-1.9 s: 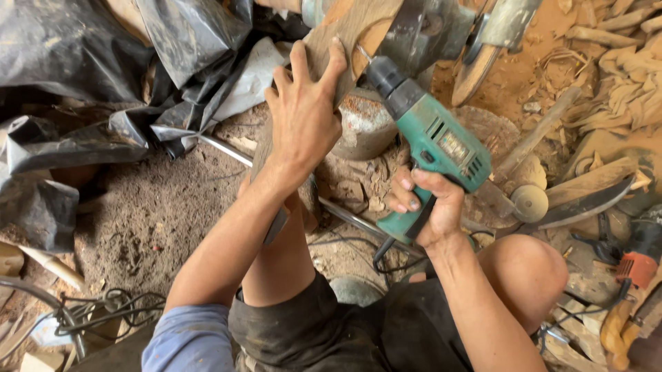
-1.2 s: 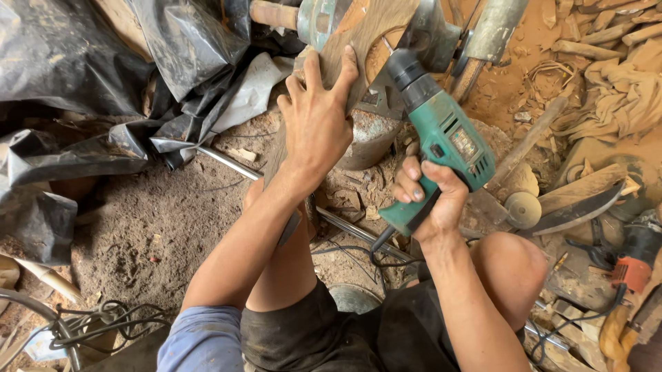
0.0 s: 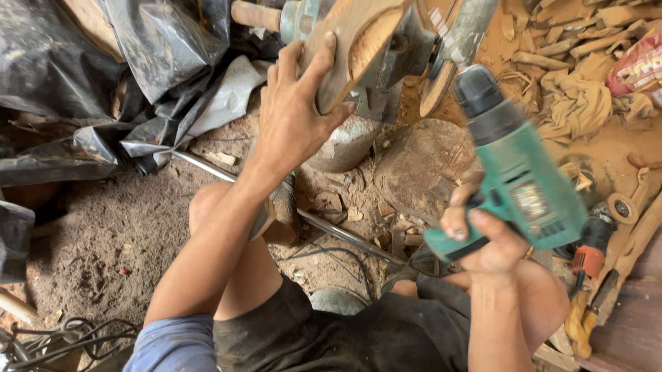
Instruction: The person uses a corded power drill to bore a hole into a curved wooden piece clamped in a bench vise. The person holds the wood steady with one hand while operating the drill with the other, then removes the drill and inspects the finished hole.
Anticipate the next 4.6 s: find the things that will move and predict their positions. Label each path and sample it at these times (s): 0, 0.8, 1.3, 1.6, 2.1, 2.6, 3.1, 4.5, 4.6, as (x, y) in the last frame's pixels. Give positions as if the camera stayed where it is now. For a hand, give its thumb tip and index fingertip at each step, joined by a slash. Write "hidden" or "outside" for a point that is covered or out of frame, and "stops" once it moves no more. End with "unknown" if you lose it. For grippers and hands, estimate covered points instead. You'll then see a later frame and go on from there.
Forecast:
green corded power drill: (517, 174) (447, 167) (439, 167) (437, 167) (437, 168) (442, 160) (464, 171) (585, 312) (560, 308)
curved wooden piece with carved slot: (326, 93) (349, 81) (340, 79) (343, 78) (339, 76) (348, 97) (310, 100) (485, 205) (483, 206)
left hand: (351, 116)/(329, 43) (361, 118)/(352, 56) (362, 113)/(341, 55) (360, 117)/(343, 59) (359, 115)/(335, 54) (373, 122)/(348, 64) (344, 93)/(310, 42) (493, 224)/(500, 185) (494, 224)/(494, 187)
right hand: (477, 217)/(470, 182) (418, 203)/(409, 180) (409, 208)/(403, 183) (408, 207)/(405, 181) (410, 207)/(407, 180) (413, 203)/(421, 166) (426, 210)/(437, 171) (549, 326)/(572, 316) (533, 325)/(556, 310)

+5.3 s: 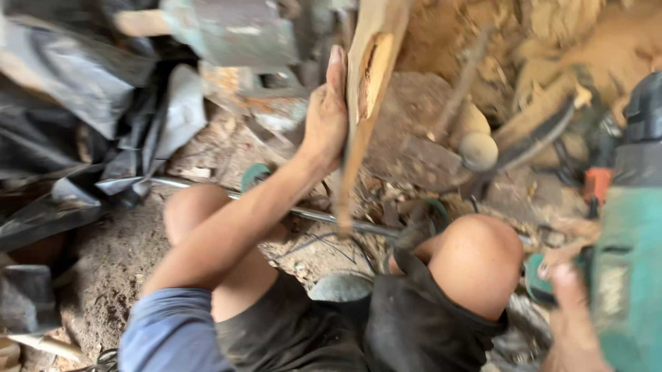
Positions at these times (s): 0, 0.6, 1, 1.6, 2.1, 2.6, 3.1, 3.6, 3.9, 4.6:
green corded power drill: (626, 232) (400, 238) (377, 215) (447, 248) (579, 101) (477, 145) (509, 205) (472, 212) stops
curved wooden piece with carved slot: (362, 109) (296, 96) (305, 93) (314, 88) (337, 113) (379, 125) (422, 150) (435, 150) (455, 154) (399, 151)
left hand: (334, 60)/(371, 81) (242, 56)/(301, 67) (256, 52)/(313, 83) (261, 41)/(319, 54) (341, 143)/(332, 127) (372, 146)/(367, 128) (413, 163)/(416, 154) (417, 157)/(426, 142) (403, 171)/(412, 150) (383, 153)/(394, 147)
right hand: (533, 263)/(565, 230) (364, 289)/(383, 243) (345, 262)/(371, 233) (393, 288)/(404, 251) (533, 159)/(552, 142) (483, 182)/(496, 143) (501, 235)/(528, 206) (478, 183)/(486, 145) (460, 174)/(473, 146) (414, 135)/(417, 115)

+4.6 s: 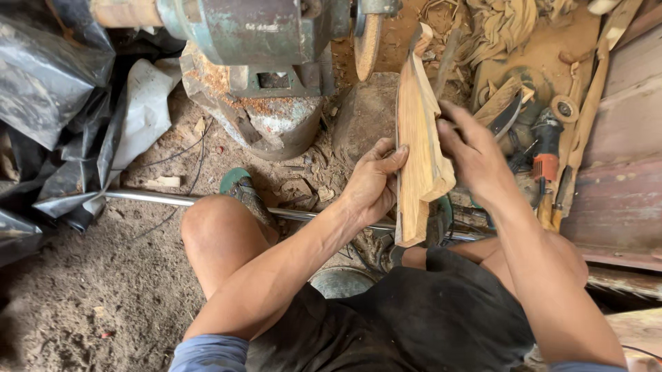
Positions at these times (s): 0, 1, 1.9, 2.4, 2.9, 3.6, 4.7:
curved wooden piece with carved slot: (419, 145) (421, 136) (417, 115) (438, 104) (432, 123) (395, 147) (363, 151)
left hand: (401, 149)/(410, 142) (268, 94)/(271, 82) (280, 96)/(266, 126) (402, 188)/(376, 144) (386, 203)/(387, 178) (390, 201)/(363, 158) (370, 191)/(344, 155)
right hand: (438, 126)/(433, 105) (418, 116)/(423, 107) (425, 98)/(426, 94) (447, 97)/(457, 87) (472, 89)/(484, 76) (449, 92)/(437, 82) (373, 118)/(371, 86)

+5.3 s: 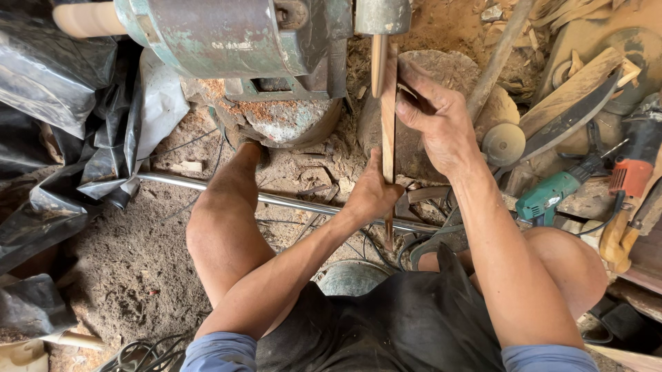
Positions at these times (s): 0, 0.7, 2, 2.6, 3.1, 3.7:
left hand: (399, 188)/(375, 143) (391, 190)/(371, 148) (387, 179)/(367, 136) (392, 195)/(373, 153) (390, 194)/(372, 148) (382, 175)/(361, 136)
right hand: (397, 109)/(398, 71) (394, 109)/(398, 68) (396, 85)/(398, 53) (395, 121)/(400, 85) (394, 112)/(398, 81) (389, 79)/(393, 47)

